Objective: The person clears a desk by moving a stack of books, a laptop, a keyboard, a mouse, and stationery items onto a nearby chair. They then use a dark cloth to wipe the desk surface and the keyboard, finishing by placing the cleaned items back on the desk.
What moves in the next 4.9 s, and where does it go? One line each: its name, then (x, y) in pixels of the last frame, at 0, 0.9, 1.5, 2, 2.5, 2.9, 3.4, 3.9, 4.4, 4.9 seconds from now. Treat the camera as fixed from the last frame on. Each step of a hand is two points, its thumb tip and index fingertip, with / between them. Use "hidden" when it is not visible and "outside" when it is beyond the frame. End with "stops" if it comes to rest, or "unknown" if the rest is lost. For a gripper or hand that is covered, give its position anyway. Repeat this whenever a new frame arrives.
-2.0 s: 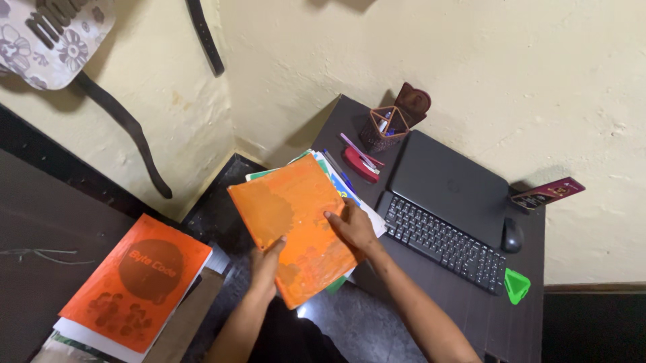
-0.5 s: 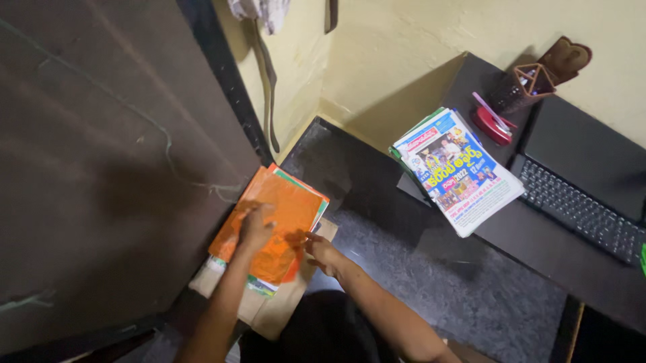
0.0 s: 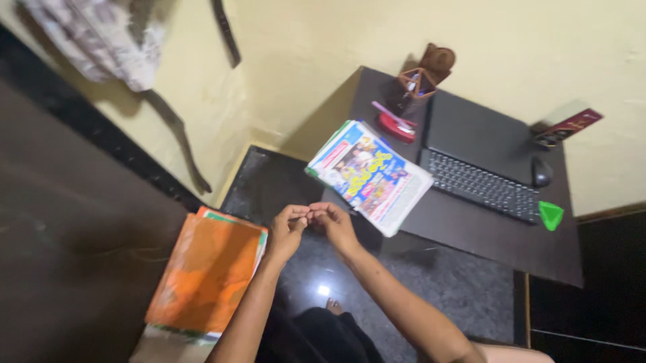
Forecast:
stack of colorful magazines: (370, 176) (347, 186) (323, 208) (269, 230) (220, 266) (204, 254) (204, 254) (204, 254) (204, 254) hidden
blue ballpoint pens: (379, 138) (379, 138) (379, 138) (379, 138) (379, 138) (379, 138) (379, 138) (379, 138) (379, 138) (376, 153)
pink pen: (391, 115) (391, 115) (391, 115) (391, 115) (391, 115) (391, 115) (391, 115) (391, 115) (385, 131) (391, 135)
red stapler: (397, 127) (397, 127) (397, 127) (397, 127) (397, 127) (397, 127) (397, 127) (392, 121) (388, 144) (395, 141)
left hand: (304, 219)/(307, 210) (357, 218)/(340, 210) (322, 225)/(317, 217) (245, 266)/(249, 255) (195, 273)/(176, 256) (278, 240)/(276, 227) (361, 188)/(360, 174) (374, 154)/(370, 133) (377, 147)/(376, 132) (360, 149)/(356, 148)
right hand: (318, 214)/(312, 208) (389, 177)/(396, 160) (359, 202)/(368, 191) (298, 225)/(298, 230) (234, 275)/(245, 256) (273, 247)/(268, 236) (368, 189)/(364, 181) (400, 132)/(408, 110) (397, 151)/(403, 135) (406, 144)/(410, 144)

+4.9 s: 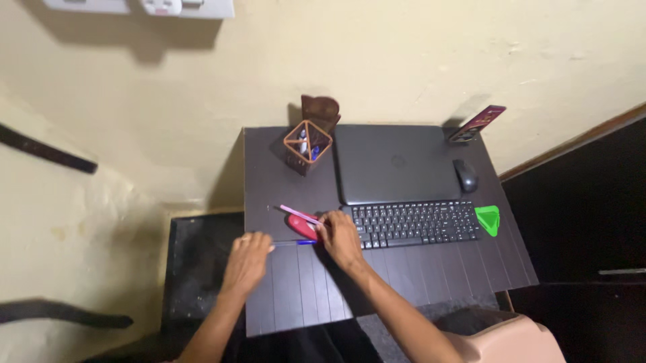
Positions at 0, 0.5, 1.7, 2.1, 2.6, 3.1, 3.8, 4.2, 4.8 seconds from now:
blue ballpoint pens: (291, 243) (269, 148) (271, 161) (261, 148) (288, 170) (262, 130) (300, 143) (299, 149) (299, 149)
pink pen: (300, 215) (336, 167) (304, 173) hidden hidden hidden hidden hidden hidden
copper mesh pen holder: (306, 147) (306, 147) (293, 166) (290, 163) (313, 182) (307, 177) (312, 174) (312, 174) (298, 170)
left hand: (270, 248)/(265, 246) (293, 184)/(261, 161) (294, 184)/(271, 146) (298, 181)/(271, 153) (311, 209)/(290, 161) (272, 148)/(282, 156) (306, 164)/(309, 144) (319, 179)/(306, 144) (294, 194)/(289, 134)
right hand: (318, 225)/(323, 222) (353, 178)/(353, 174) (323, 170)/(333, 148) (306, 208)/(326, 175) (303, 206)/(342, 171) (296, 205)/(332, 166) (307, 215)/(343, 176) (305, 232)/(325, 198) (307, 239)/(325, 217)

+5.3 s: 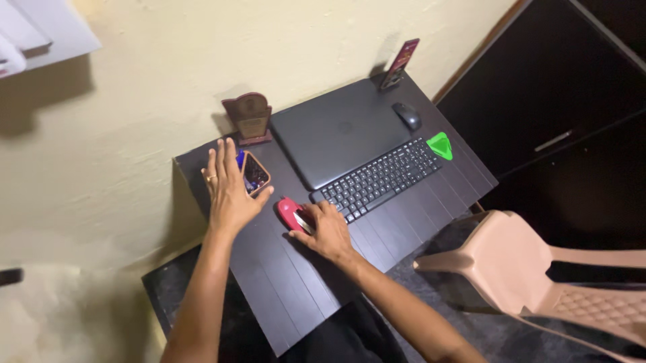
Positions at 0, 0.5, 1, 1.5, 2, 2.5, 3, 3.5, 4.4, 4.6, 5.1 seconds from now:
copper mesh pen holder: (250, 175) (237, 181) stops
dark HP laptop: (344, 129) (344, 129) (344, 129) (344, 129) (343, 129) (341, 128) (378, 133) (484, 167) (559, 252) (542, 253) (520, 255)
black keyboard: (378, 179) (384, 180) (398, 165) (402, 161) stops
left hand: (268, 190)/(225, 139) (343, 197)/(336, 171) (360, 194)/(323, 175) (335, 173)/(296, 165) (314, 161)/(280, 161) (298, 151)/(282, 166) (329, 147)/(316, 155) (431, 151)/(410, 151) (549, 234)/(526, 224) (528, 234)/(511, 225) (498, 236)/(489, 226)
right hand: (292, 233)/(305, 206) (360, 207)/(366, 190) (425, 163)/(439, 147) (409, 136)/(417, 119) (393, 121)/(402, 118) (392, 113)/(399, 125) (439, 134)/(442, 153) (549, 201)/(539, 220) (597, 290)/(586, 300) (578, 292)/(563, 299) (554, 285)/(544, 293)

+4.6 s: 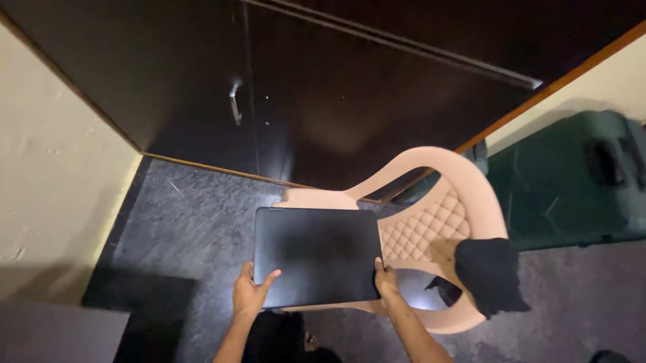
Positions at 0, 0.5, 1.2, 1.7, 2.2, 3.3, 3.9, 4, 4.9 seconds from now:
dark HP laptop: (318, 255) (321, 239) (320, 235) (322, 231) stops
black mouse: outside outside outside outside outside outside outside outside (229, 234)
left hand: (278, 271)/(259, 269) (286, 247)/(273, 241) (288, 247)/(268, 235) (292, 242)/(275, 228) (264, 273)/(270, 264) outside outside outside outside
right hand: (377, 254)/(376, 263) (367, 240)/(368, 248) (359, 239)/(362, 237) (346, 242)/(358, 229) (278, 260)/(270, 254) outside outside outside (216, 269)/(243, 219)

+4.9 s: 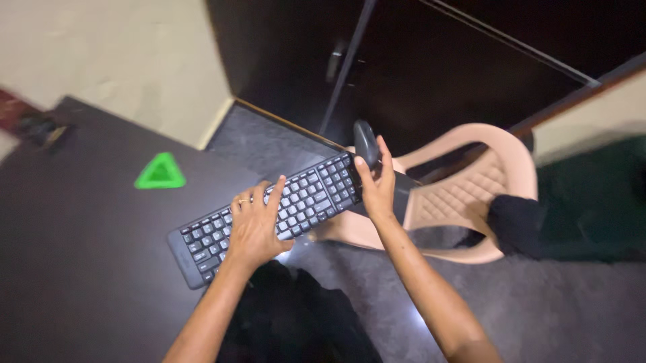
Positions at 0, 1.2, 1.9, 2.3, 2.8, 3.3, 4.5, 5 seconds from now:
black keyboard: (271, 217) (374, 231) (382, 228) (382, 233) (382, 233) (382, 233) hidden hidden
black mouse: (365, 144) (410, 227) (406, 213) (403, 213) (403, 213) (403, 213) hidden hidden
green triangular plastic piece: (160, 172) (160, 172) (160, 172) (160, 172) (160, 172) (160, 172) (151, 154) (145, 164)
maroon rectangular award plaque: (28, 121) (28, 121) (28, 121) (28, 121) (28, 121) (28, 121) (51, 100) (37, 154)
left hand: (289, 243)/(280, 178) (375, 244)/(391, 222) (380, 247)/(395, 218) (393, 231)/(394, 223) (338, 228)/(340, 221) (197, 235)/(193, 223) (60, 112)/(7, 101) (30, 158)/(22, 159)
right hand: (358, 159)/(379, 136) (403, 232)/(417, 227) (399, 222)/(416, 213) (392, 233)/(396, 224) (337, 224)/(334, 212) (203, 222)/(192, 191) (150, 163)/(142, 145) (120, 158)/(129, 157)

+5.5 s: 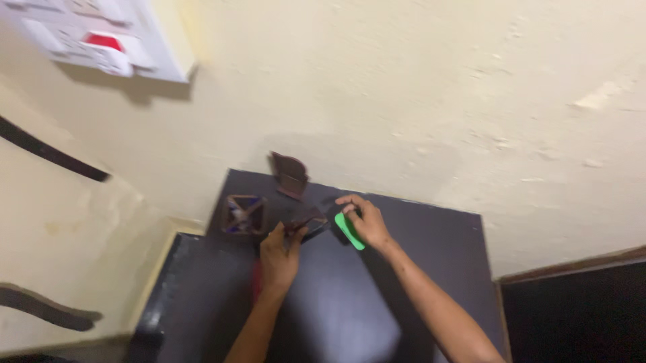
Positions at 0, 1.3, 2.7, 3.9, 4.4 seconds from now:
copper mesh pen holder: (243, 216) (243, 216) (243, 216) (135, 324) outside
red stapler: (257, 282) (257, 282) (257, 282) (209, 309) outside
green triangular plastic piece: (349, 231) outside (197, 160) (225, 317) outside
maroon rectangular award plaque: (305, 226) outside hidden hidden hidden
brown rounded wooden trophy: (290, 174) outside hidden hidden hidden
left hand: (303, 228)/(295, 227) outside (153, 142)/(149, 130) (137, 356)/(73, 325) outside
right hand: (346, 208)/(339, 200) outside (184, 132)/(202, 117) (194, 331)/(224, 297) outside

